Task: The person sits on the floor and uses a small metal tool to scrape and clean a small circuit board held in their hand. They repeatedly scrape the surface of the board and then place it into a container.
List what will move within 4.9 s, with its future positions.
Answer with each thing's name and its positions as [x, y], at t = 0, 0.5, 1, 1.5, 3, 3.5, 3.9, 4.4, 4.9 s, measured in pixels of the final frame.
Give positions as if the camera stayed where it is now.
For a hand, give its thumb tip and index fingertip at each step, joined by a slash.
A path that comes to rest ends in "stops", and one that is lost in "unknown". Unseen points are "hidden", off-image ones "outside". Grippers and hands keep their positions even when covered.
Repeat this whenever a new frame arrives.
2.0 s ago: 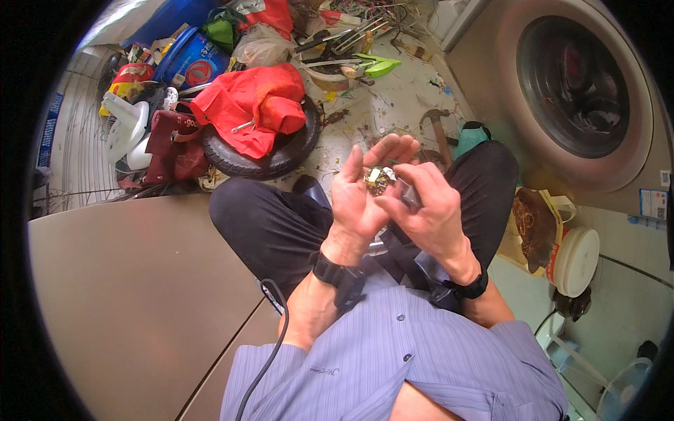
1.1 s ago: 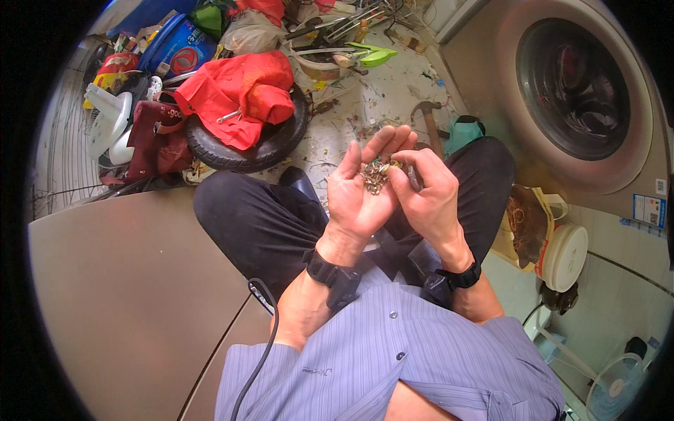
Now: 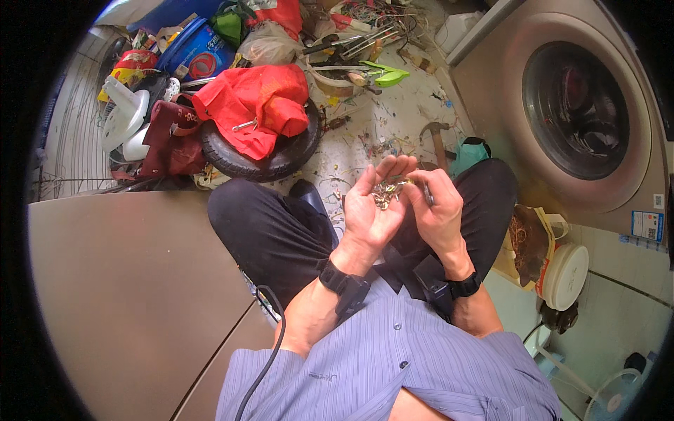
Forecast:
handful of small metal scraps: [385, 193] [355, 187] [336, 166] hidden hidden hidden hidden hidden hidden
small dark metal tool: [425, 194] [425, 192] [538, 198] hidden hidden hidden hidden hidden hidden
left hand: [364, 166]/[389, 159] [340, 161]/[353, 160] [321, 134]/[341, 126] [326, 79]/[354, 77] [239, 52]/[248, 49] [235, 57]/[245, 53] [237, 41]/[247, 37] [297, 7]/[305, 8] [301, 18]/[308, 19]
right hand: [408, 186]/[412, 175] [411, 183]/[416, 169] [527, 184]/[529, 177] [419, 255]/[421, 253] [521, 169]/[522, 155] [524, 143]/[525, 129] [501, 101]/[502, 94] [428, 11]/[432, 11] [421, 3]/[423, 3]

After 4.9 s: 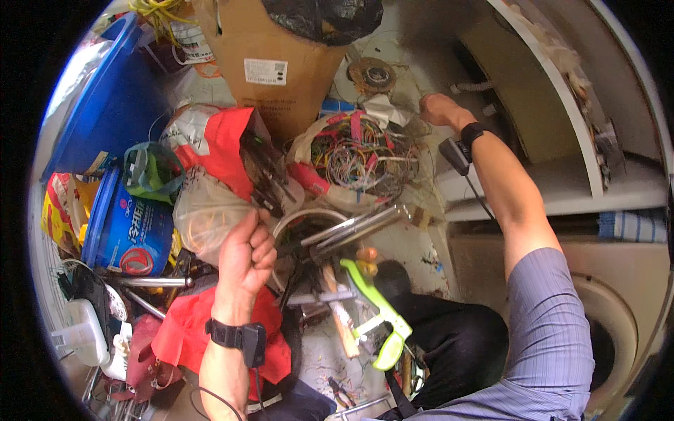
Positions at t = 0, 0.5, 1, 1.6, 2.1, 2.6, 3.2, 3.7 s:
large ring magnet: [376, 75] [377, 74] [373, 73] [379, 77] [383, 84] [384, 87] [384, 90] hidden
left hand: [250, 210]/[262, 217] [264, 208]/[276, 212] [284, 183]/[295, 188] [356, 118]/[360, 130] [361, 106]/[361, 113] [359, 102]/[360, 111] [363, 103]/[365, 109] [371, 108]/[373, 119]
right hand: [424, 114]/[426, 112] [376, 94]/[375, 91] [368, 83]/[372, 82] [374, 93]/[376, 88] [381, 106]/[379, 98] [381, 107]/[381, 103] [373, 98]/[378, 104] [371, 111]/[372, 106]

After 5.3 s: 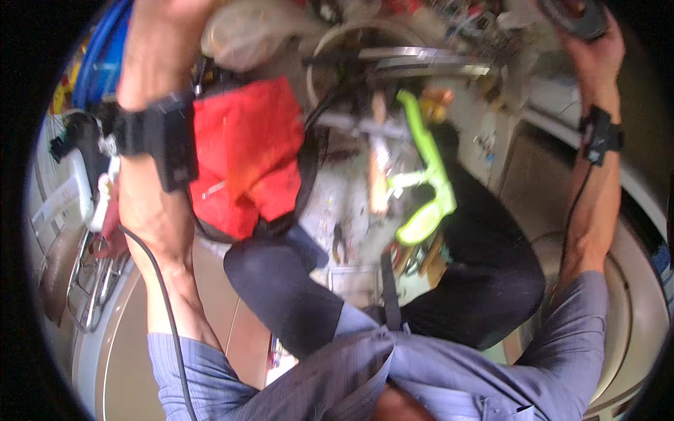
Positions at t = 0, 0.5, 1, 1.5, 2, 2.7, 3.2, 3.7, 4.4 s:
handful of small metal scraps: hidden hidden hidden hidden [232, 227] [269, 406] [326, 356] [325, 366] [338, 355]
large ring magnet: [573, 14] hidden hidden hidden [485, 323] [407, 395] [345, 400] [343, 391] [352, 390]

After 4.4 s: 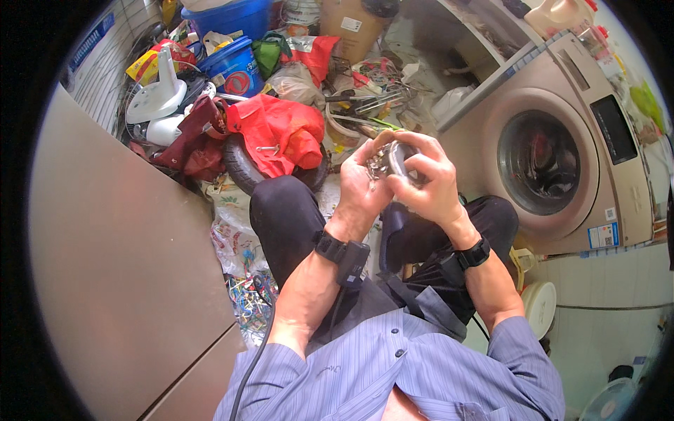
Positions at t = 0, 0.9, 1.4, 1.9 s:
handful of small metal scraps: [378, 164] [369, 176] [370, 181] [382, 177]
large ring magnet: [403, 163] [394, 174] [392, 179] [399, 169]
left hand: [369, 139]/[388, 130] [366, 156]/[381, 152] [370, 159]/[384, 157] [373, 164]/[387, 159]
right hand: [395, 178]/[407, 169] [381, 191]/[396, 177] [385, 197]/[398, 181] [402, 181]/[406, 179]

